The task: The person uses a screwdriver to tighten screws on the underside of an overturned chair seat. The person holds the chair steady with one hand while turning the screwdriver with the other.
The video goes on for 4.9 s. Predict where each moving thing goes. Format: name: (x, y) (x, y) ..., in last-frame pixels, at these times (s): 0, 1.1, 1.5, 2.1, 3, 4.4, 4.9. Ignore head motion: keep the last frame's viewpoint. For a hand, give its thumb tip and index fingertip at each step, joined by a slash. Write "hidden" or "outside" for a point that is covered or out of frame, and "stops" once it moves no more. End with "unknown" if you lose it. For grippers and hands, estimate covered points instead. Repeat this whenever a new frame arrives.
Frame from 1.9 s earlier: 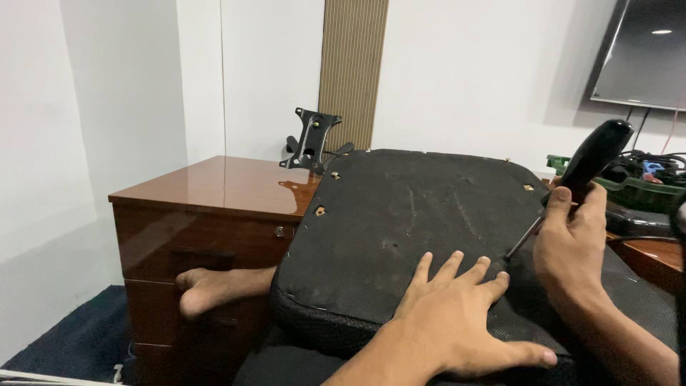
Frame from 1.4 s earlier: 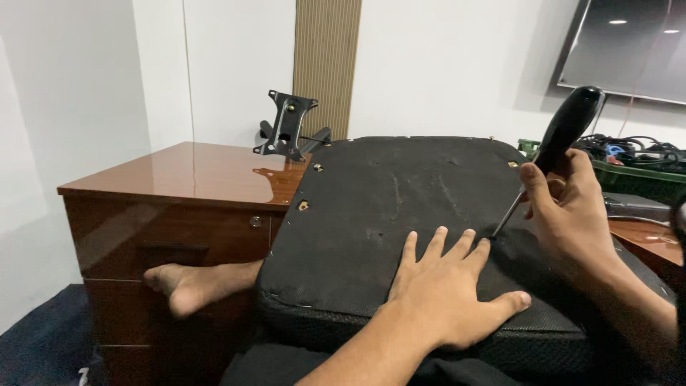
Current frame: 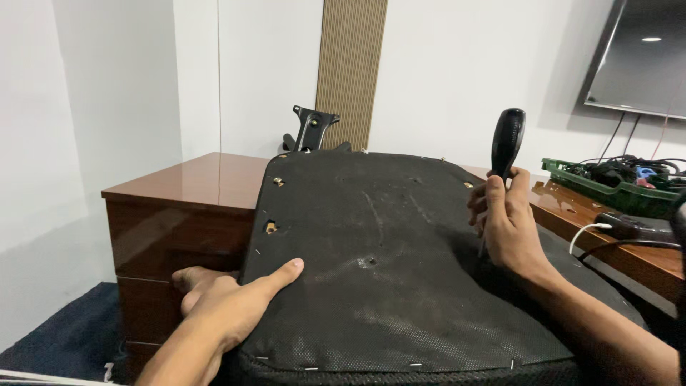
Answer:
black-handled screwdriver: (499, 177) (523, 180) (521, 182) (488, 140) (412, 186) (397, 189) (394, 191)
left hand: (290, 281)/(221, 280) (477, 267)/(472, 240) (477, 268)/(472, 246) (481, 262)/(448, 227) (404, 247)/(401, 255) (375, 261)/(365, 269) (373, 259)/(349, 224)
right hand: (493, 177)/(490, 181) (518, 191)/(519, 179) (503, 192)/(503, 193) (482, 146)/(482, 144) (416, 182)/(409, 183) (395, 179)/(376, 182) (403, 176)/(381, 181)

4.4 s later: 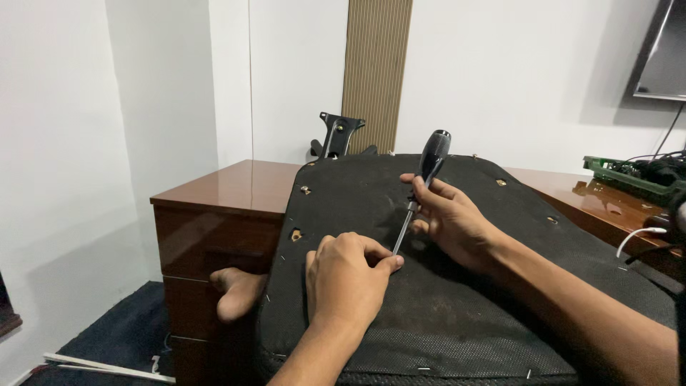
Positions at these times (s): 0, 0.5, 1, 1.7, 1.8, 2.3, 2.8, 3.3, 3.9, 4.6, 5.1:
left hand: (400, 261)/(390, 270) (398, 259)/(373, 225) stops
right hand: (419, 179)/(400, 182) (428, 176)/(404, 181) (427, 176)/(412, 174) (430, 173)/(414, 173) (433, 171)/(410, 174) (429, 171)/(409, 173) (426, 176)/(410, 173) (425, 174)/(409, 176) (429, 172)/(406, 180) (428, 176)/(411, 182) (431, 174)/(414, 181)

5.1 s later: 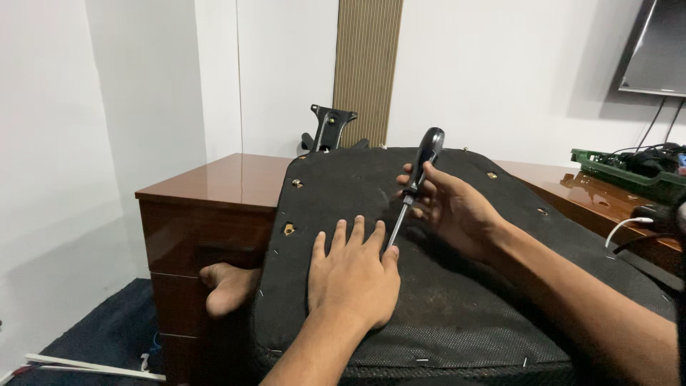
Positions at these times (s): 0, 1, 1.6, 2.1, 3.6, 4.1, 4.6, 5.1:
black-handled screwdriver: (413, 189) (408, 186) (412, 190) (420, 197) (439, 203) (426, 198) (555, 138) (564, 152)
left hand: (393, 251)/(375, 225) (392, 252)/(380, 229) (392, 252)/(381, 226) (393, 254)/(380, 227) (391, 255)/(378, 227) (391, 255)/(383, 231) (523, 320)/(522, 277) (546, 330)/(567, 301)
right hand: (425, 170)/(409, 177) (419, 178)/(404, 174) (430, 175)/(420, 168) (439, 178)/(446, 164) (461, 167)/(455, 171) (426, 181)/(439, 178) (554, 137)/(649, 131) (564, 154)/(643, 131)

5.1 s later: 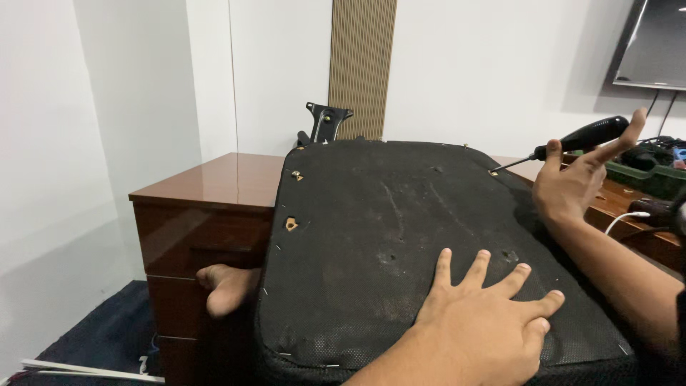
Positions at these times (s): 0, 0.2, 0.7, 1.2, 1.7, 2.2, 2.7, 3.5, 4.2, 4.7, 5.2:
black-handled screwdriver: (557, 147) (554, 147) (548, 148) (548, 149) (550, 149) (551, 150) (550, 148) (530, 156) (506, 184) (488, 185) (517, 180)
small metal screw: (493, 174) (493, 174) (493, 174) (493, 174) (492, 175) (491, 173) (489, 172) (467, 189) (484, 232) (496, 281) hidden
left hand: (541, 330)/(561, 300) (561, 338)/(579, 315) (559, 342)/(575, 320) (562, 348)/(574, 322) (562, 349)/(574, 322) (562, 351)/(574, 322) (562, 350)/(573, 323) (549, 341)/(536, 292) (503, 292)/(464, 229) (505, 293)/(483, 219) (495, 299)/(512, 293)
right hand: (556, 149)/(636, 126) (552, 148)/(621, 113) (546, 148)/(600, 111) (548, 149)/(600, 113) (550, 149)/(601, 117) (553, 148)/(605, 120) (552, 148)/(605, 121) (529, 151)/(607, 116) (518, 156)/(510, 162) (500, 164)/(484, 175) (534, 160)/(533, 166)

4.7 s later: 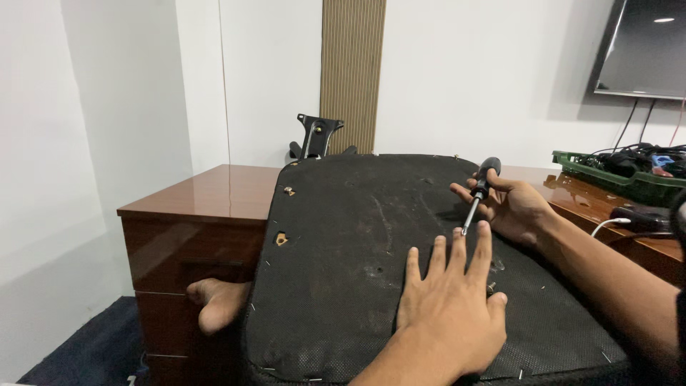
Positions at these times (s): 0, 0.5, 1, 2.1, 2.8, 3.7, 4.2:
black-handled screwdriver: (481, 191) (509, 186) (526, 166) (486, 157) (480, 164) (495, 155) (483, 157)
left hand: (500, 299)/(477, 225) (491, 306)/(508, 299) (468, 296)/(479, 284) (472, 309)/(477, 293) (471, 293)/(479, 288) (515, 328)/(541, 330) (491, 325)/(535, 324)
right hand: (492, 171)/(477, 181) (525, 166)/(524, 172) (530, 154)/(583, 127) (482, 156)/(534, 126) (478, 162)/(519, 133) (495, 145)/(543, 129) (482, 147)/(528, 120)

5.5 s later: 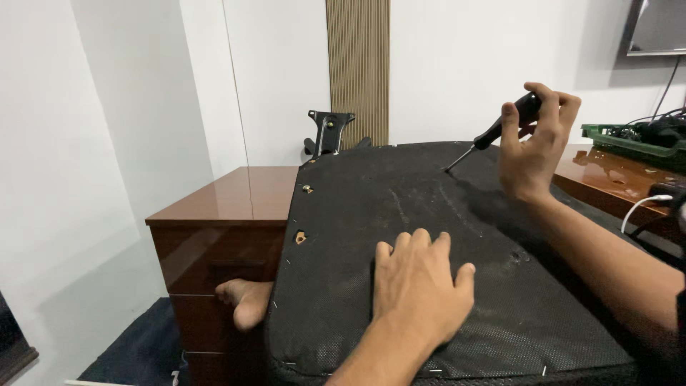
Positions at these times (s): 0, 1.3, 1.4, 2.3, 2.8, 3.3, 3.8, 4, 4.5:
left hand: (470, 270)/(441, 243) (422, 249)/(419, 236) (421, 250)/(419, 237) (424, 258)/(420, 245) stops
right hand: (511, 107)/(529, 88) (516, 107)/(531, 96) (510, 108)/(530, 100) (521, 120)/(535, 104) (514, 121)/(545, 100) (519, 116)/(541, 98) (504, 124)/(536, 96) (505, 124)/(527, 108) (508, 126)/(524, 111)

